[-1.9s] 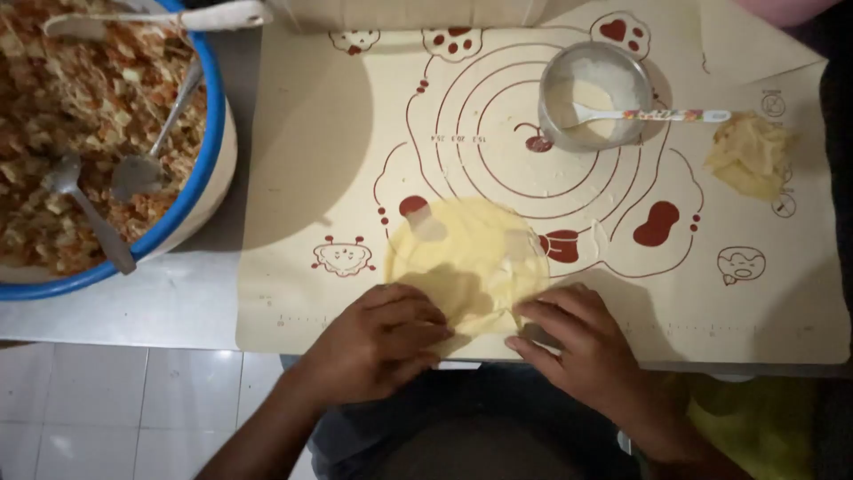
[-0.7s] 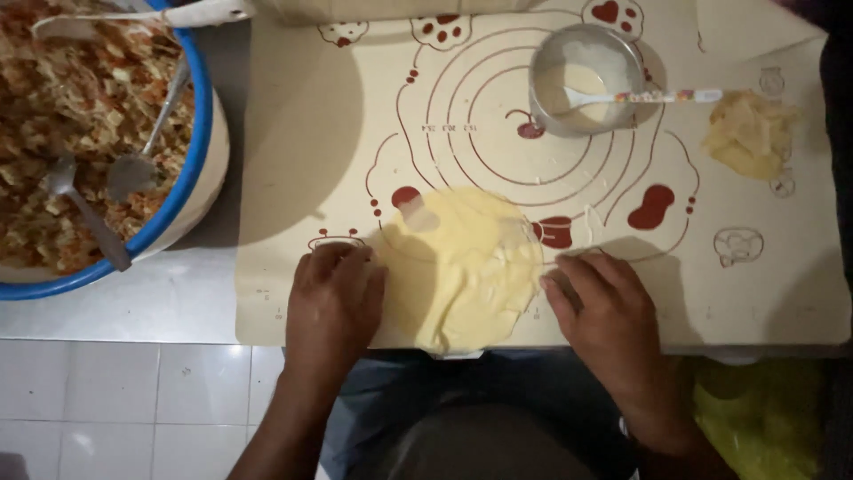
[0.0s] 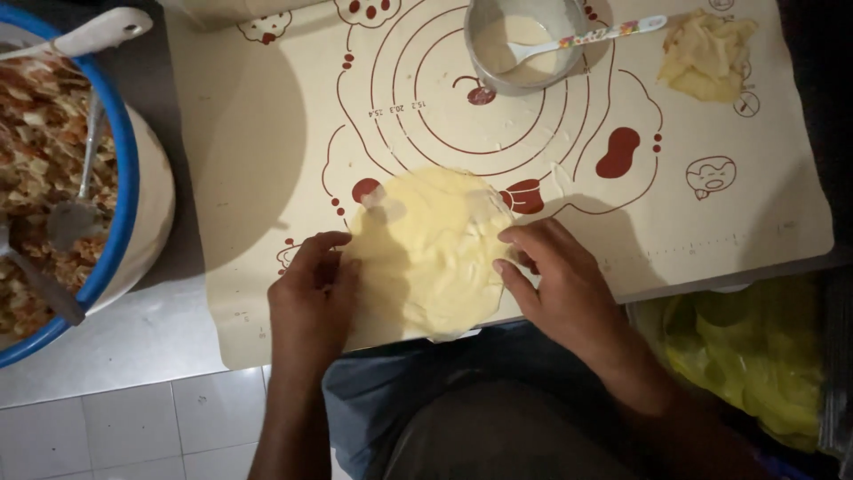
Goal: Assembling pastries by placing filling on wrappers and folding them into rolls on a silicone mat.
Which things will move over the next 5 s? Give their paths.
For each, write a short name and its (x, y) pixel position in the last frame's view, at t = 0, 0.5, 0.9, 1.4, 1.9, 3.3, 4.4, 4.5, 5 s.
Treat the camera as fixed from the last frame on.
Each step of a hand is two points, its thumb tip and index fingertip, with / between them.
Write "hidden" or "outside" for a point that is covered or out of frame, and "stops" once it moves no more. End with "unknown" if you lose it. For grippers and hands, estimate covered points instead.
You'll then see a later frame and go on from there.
thin yellow pastry wrapper: (429, 251) (429, 252) (424, 251) (421, 232) (416, 228) (432, 206) (440, 256) (438, 257) (430, 265)
left hand: (352, 268)/(347, 240) (432, 342)/(436, 324) (434, 327)/(431, 322) (417, 284)/(416, 272) (390, 288)/(391, 240) (360, 242)/(385, 216) (377, 200)/(375, 189) (381, 196)/(381, 192) (381, 213)/(398, 197)
right hand: (503, 265)/(503, 239) (503, 312)/(500, 303) (468, 349)/(469, 298) (493, 263)/(478, 256) (489, 227)/(467, 223) (532, 195)/(508, 180) (476, 192)/(476, 173) (475, 185)/(476, 180) (479, 210)/(459, 194)

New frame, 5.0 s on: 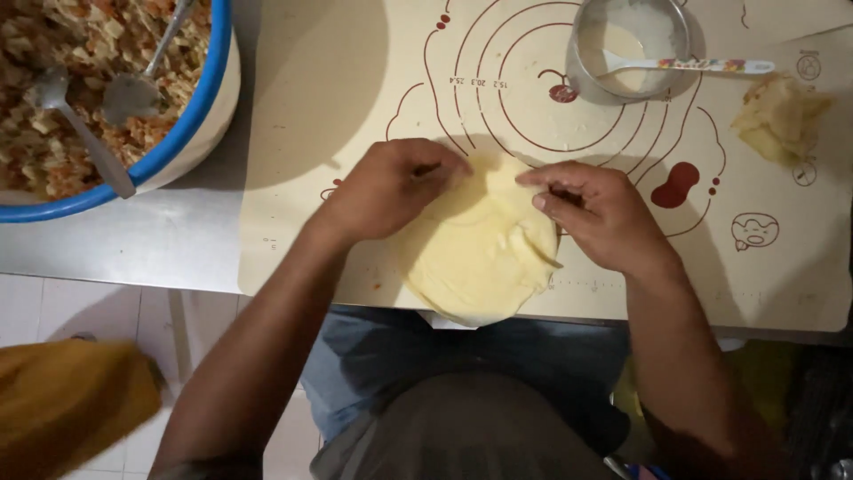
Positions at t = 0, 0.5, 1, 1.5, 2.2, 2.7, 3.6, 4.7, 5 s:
thin yellow pastry wrapper: (477, 240) (499, 265) (541, 288) (487, 205) (551, 283) (511, 217) (559, 319) (500, 220) (494, 221)
left hand: (447, 174)/(466, 164) (421, 261)/(460, 245) (439, 315)/(484, 309) (426, 156)/(462, 141) (452, 298)/(486, 293) (445, 197)/(476, 179) (457, 349)/(494, 341) (467, 217)/(447, 140) (500, 274)/(462, 181)
right hand: (539, 199)/(523, 179) (592, 268)/(584, 242) (646, 299)/(647, 277) (559, 163)/(546, 140) (651, 307)/(635, 286) (595, 209)/(585, 181) (664, 344)/(647, 329) (535, 242)/(588, 152) (497, 292)/(540, 183)

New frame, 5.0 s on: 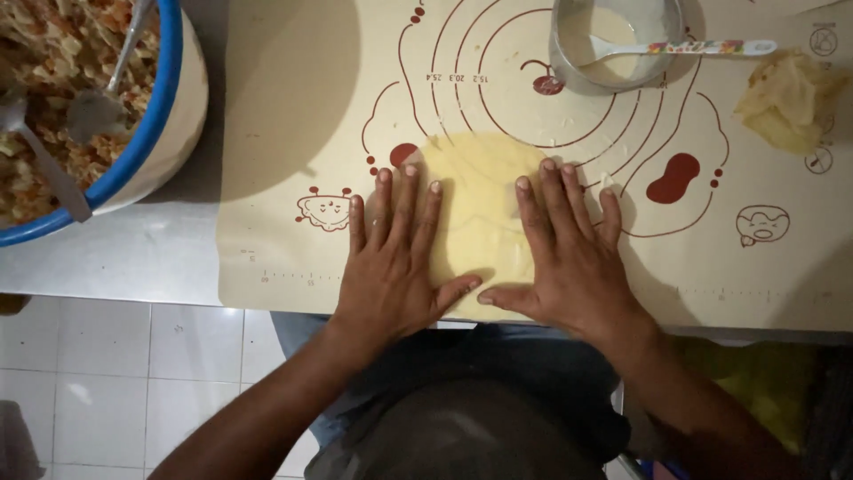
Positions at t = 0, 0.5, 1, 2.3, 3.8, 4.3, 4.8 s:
metal spoon with broad handle: (44, 159) (44, 159) (44, 159) (44, 159) hidden outside outside
metal spoon with slim handle: (119, 69) (119, 69) (119, 69) (119, 69) hidden (108, 47) (151, 94)
left hand: (482, 280)/(438, 184) (481, 376)/(483, 298) (468, 380)/(476, 309) (481, 248)/(445, 158) outside outside outside
right hand: (482, 298)/(523, 183) (535, 344)/(532, 300) (541, 351)/(537, 306) (481, 277)/(524, 178) unknown

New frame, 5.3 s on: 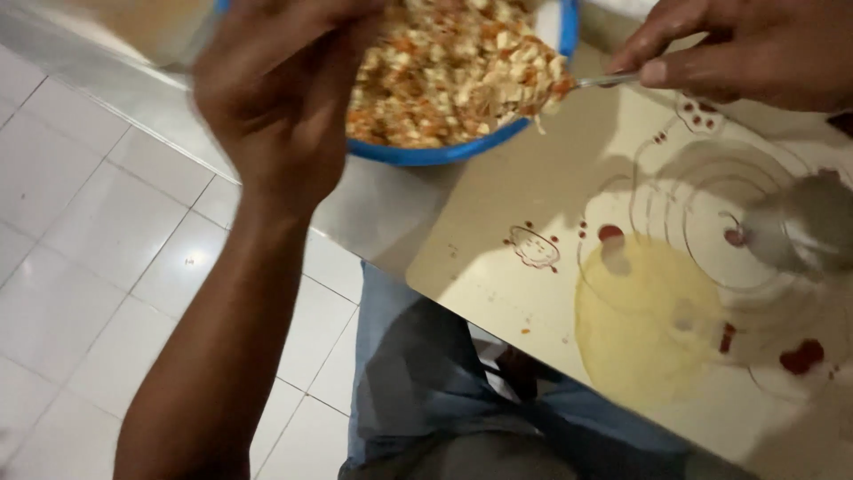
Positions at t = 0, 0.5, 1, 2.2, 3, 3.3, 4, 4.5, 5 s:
metal spoon with broad handle: (504, 159) (634, 295) (666, 415) (675, 414) (623, 373) (627, 376) (605, 393) (634, 409) (485, 339)
metal spoon with slim handle: (593, 81) (733, 360) (667, 377) (681, 378) (663, 401) (694, 423) (724, 407) (745, 404) (764, 409)
left hand: (369, 17)/(364, 5) (597, 355)/(599, 330) (669, 463)/(670, 458) (682, 457)/(686, 449) (620, 396)/(638, 393) (624, 407)/(638, 403) (605, 423)/(604, 414) (648, 465)/(645, 443) (493, 428)/(494, 394)
right hand: (646, 78)/(623, 82) (769, 400)/(752, 366) (695, 405)/(688, 387) (713, 407)/(699, 384) (684, 433)/(681, 409) (722, 459)/(717, 432) (749, 434)/(743, 410) (771, 439)/(769, 416) (798, 436)/(798, 425)

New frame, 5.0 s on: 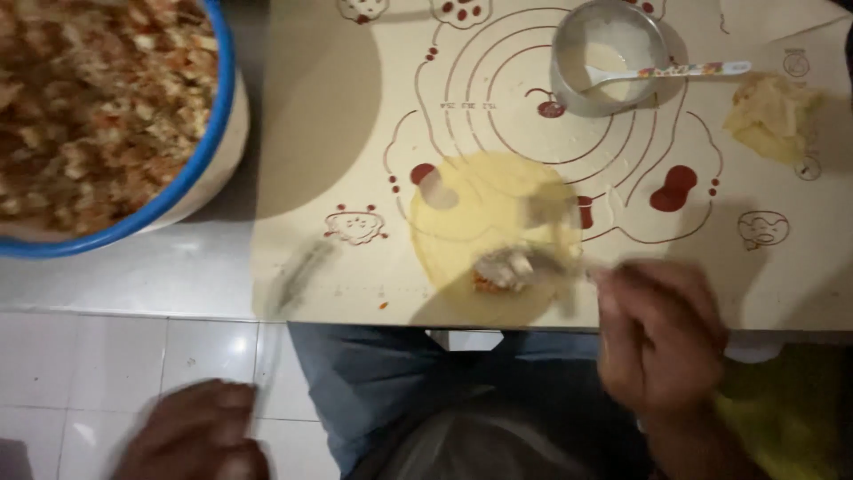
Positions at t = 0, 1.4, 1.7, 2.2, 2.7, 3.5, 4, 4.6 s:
thin yellow pastry wrapper: (494, 235) (494, 235) (492, 247) (491, 250) (478, 249) (473, 234) (466, 224) (477, 223)
metal spoon with broad handle: (273, 340) (133, 184) stops
metal spoon with slim handle: (573, 272) hidden hidden hidden hidden (190, 133) stops
left hand: (264, 425)/(263, 392) (575, 229)/(582, 233) (572, 229)/(567, 230) (577, 232)/(579, 234) (531, 214)/(550, 224) (444, 201)/(451, 200) (398, 208)/(387, 219) (423, 198)/(418, 170)
right hand: (598, 286)/(593, 275) (583, 302)/(619, 269) (572, 296)/(608, 261) (551, 289)/(572, 269) (533, 287)/(540, 281) (466, 340)/(483, 316) (446, 299)/(442, 309) (456, 309)/(447, 303)

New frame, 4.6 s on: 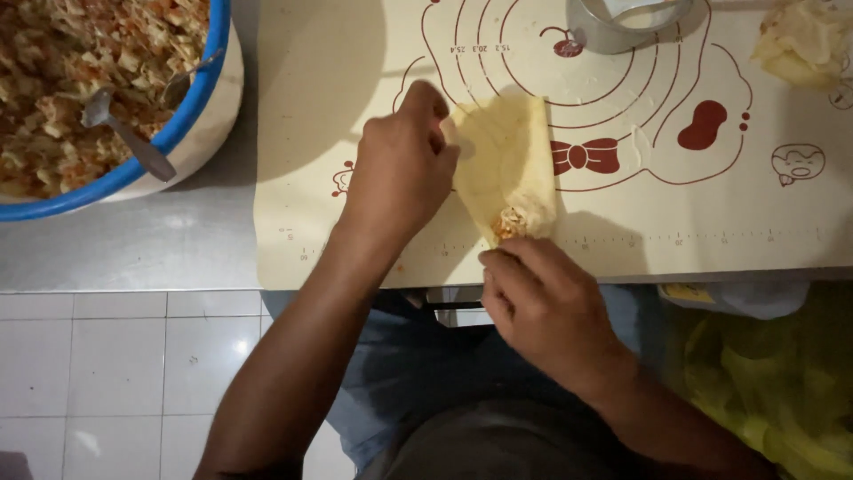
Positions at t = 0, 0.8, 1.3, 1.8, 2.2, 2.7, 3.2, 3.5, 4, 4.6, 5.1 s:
thin yellow pastry wrapper: (507, 173) (536, 196) (543, 206) (523, 195) stops
left hand: (446, 151)/(440, 119) (498, 134)/(528, 108) (550, 137)/(555, 88) unknown
right hand: (492, 266)/(482, 258) (530, 265)/(529, 250) (557, 274)/(554, 249) (644, 176)/(637, 165) (542, 180)/(558, 180) (543, 178)/(565, 190) (544, 181)/(558, 183) (566, 163)/(543, 128) (617, 114)/(581, 74) (627, 23)/(603, 32) outside/(638, 3)

